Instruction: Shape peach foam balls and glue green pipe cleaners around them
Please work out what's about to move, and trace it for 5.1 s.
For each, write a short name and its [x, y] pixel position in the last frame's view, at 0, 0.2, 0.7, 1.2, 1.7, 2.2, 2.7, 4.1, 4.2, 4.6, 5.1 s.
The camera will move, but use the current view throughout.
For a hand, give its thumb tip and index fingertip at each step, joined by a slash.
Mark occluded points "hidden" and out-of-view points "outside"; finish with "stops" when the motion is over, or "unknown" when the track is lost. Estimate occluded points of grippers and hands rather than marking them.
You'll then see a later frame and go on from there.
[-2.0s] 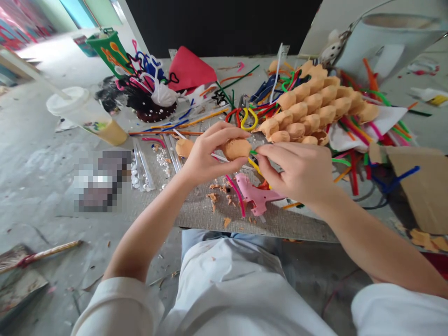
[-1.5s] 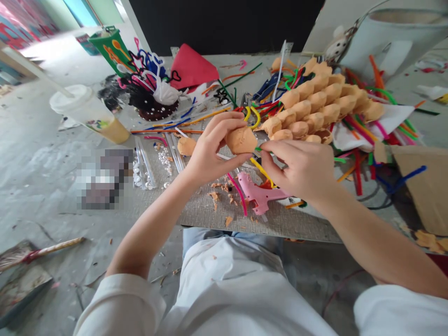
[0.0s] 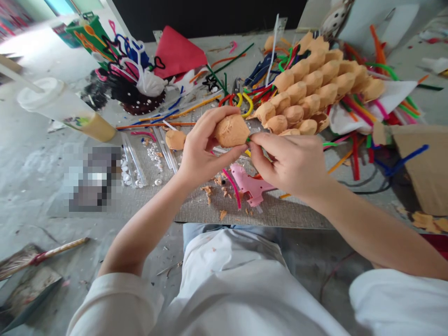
peach foam ball: [232, 131] [232, 131] [234, 132] [235, 130] [233, 125] [237, 144] [223, 132] [230, 131] [229, 130] [225, 124] [225, 125]
bright green pipe cleaner: [251, 140] [251, 140] [264, 152] [266, 148] [264, 138] [362, 99] hidden [319, 56] [312, 58] [333, 79] [337, 105]
left hand: [246, 155]/[241, 109] [247, 153]/[242, 111] [248, 157]/[243, 111] [248, 156]/[243, 107] [245, 147]/[237, 104] [244, 168]/[242, 134] [238, 148]/[227, 124] [234, 146]/[226, 126] [234, 145]/[225, 126] [236, 143]/[216, 124] [236, 138]/[218, 123]
right hand: [256, 144]/[255, 154] [256, 144]/[256, 155] [256, 144]/[255, 155] [255, 141]/[252, 148] [259, 138]/[252, 141] [267, 138]/[261, 150] unknown

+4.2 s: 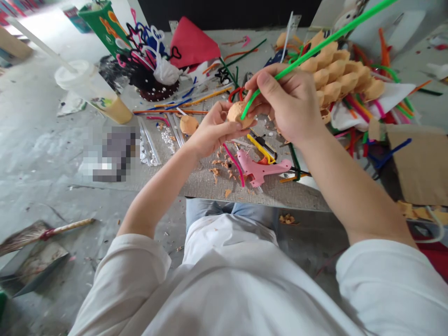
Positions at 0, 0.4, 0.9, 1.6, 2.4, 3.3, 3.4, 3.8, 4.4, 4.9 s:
bright green pipe cleaner: [314, 52] [329, 70] [331, 92] [327, 102] [333, 109] [334, 111] [334, 109] [337, 115] [339, 163] [343, 173]
left hand: [242, 128]/[235, 112] [245, 125]/[228, 110] [245, 121]/[230, 108] [245, 126]/[231, 108] [245, 125]/[230, 109] [246, 125]/[231, 111] [246, 125]/[230, 112] [246, 127]/[232, 113] [243, 128]/[226, 114] [243, 129]/[227, 114]
right hand: [255, 77]/[245, 90] [251, 99]/[248, 101] [250, 108]/[249, 108] [246, 113]/[247, 116] [248, 112]/[242, 117] [245, 115]/[242, 117] [246, 114]/[241, 117] [247, 116]/[240, 119] [251, 111]/[251, 115] [250, 111]/[252, 119]

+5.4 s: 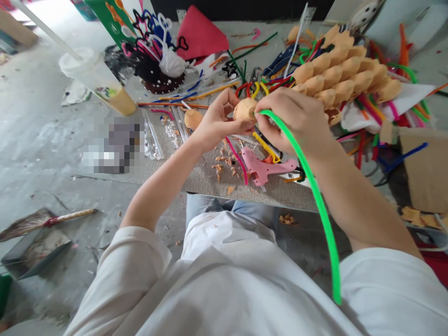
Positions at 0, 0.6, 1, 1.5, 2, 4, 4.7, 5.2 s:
peach foam ball: [245, 110] [244, 108] [245, 110] [246, 117] [251, 116] [235, 93] [243, 106] [244, 109]
bright green pipe cleaner: [314, 187] [350, 149] [348, 96] [306, 56] [307, 49] [259, 178] [282, 202] [282, 195]
pink hot glue gun: [262, 168] [262, 168] [262, 168] [262, 168] [262, 168] [279, 138] [319, 108] [315, 121]
left hand: [251, 126]/[237, 111] [252, 119]/[237, 110] [252, 126]/[241, 110] [252, 130]/[242, 115] [252, 141]/[247, 114] [238, 123]/[231, 81] [244, 131]/[244, 90] [247, 131]/[246, 96]
right hand: [258, 112]/[253, 117] [251, 110]/[251, 114] [246, 115]/[256, 113] [249, 108]/[259, 107] [254, 103]/[263, 103] [284, 153]/[276, 140] [285, 129]/[287, 122] [282, 138]/[288, 130]

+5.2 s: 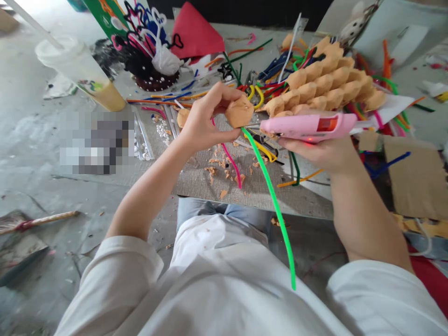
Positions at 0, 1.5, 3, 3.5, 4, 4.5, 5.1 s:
peach foam ball: [239, 112] [242, 117] [247, 121] [248, 122] [241, 115] [247, 125] [252, 131]
bright green pipe cleaner: [276, 200] [278, 215] [268, 219] [269, 219] [302, 225] [379, 105] [382, 59]
pink hot glue gun: [309, 127] [314, 126] hidden [321, 115] [274, 138] [284, 141] [284, 141]
left hand: [242, 134]/[241, 99] [245, 139]/[247, 101] [244, 145]/[247, 109] [244, 150]/[248, 111] [243, 140]/[237, 109] [246, 150]/[244, 121] [244, 158]/[251, 120]

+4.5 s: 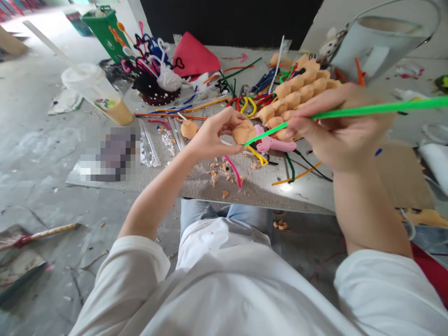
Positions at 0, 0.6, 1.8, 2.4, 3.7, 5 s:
peach foam ball: [244, 132] [248, 137] [252, 141] [255, 140] [249, 133] hidden
bright green pipe cleaner: [343, 113] [340, 81] [325, 78] [331, 77] [331, 104] hidden
left hand: [244, 153]/[242, 129] [243, 160]/[247, 127] [244, 164]/[250, 134] [247, 160]/[252, 137] [256, 145]/[253, 130] [233, 106]/[234, 114]
right hand: [287, 123]/[292, 121] [283, 104]/[290, 101] [263, 113]/[269, 109] [264, 113]/[269, 113] [260, 123]/[258, 128] unknown

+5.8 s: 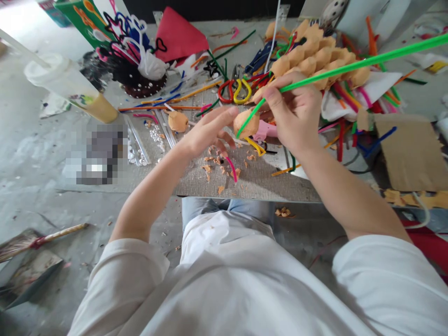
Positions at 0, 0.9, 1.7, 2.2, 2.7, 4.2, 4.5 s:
peach foam ball: [246, 123] [246, 123] [251, 130] [257, 124] [244, 144] [236, 116] [235, 112]
bright green pipe cleaner: [339, 71] [343, 90] [341, 103] [327, 98] [322, 134] [287, 165] [269, 154]
pink hot glue gun: [265, 131] [265, 131] [265, 131] [265, 131] [265, 131] [299, 106] [301, 106]
left hand: [240, 103]/[241, 123] [245, 137]/[252, 110] [240, 115]/[256, 118] [238, 104]/[244, 122] [243, 146]/[253, 141] [246, 130]/[246, 106] [246, 128]/[241, 103]
right hand: [266, 87]/[266, 98] [261, 99]/[257, 109] [269, 107]/[254, 112] [278, 105]/[265, 107] [250, 133]/[245, 135] [283, 130]/[263, 134] [276, 128]/[264, 137]

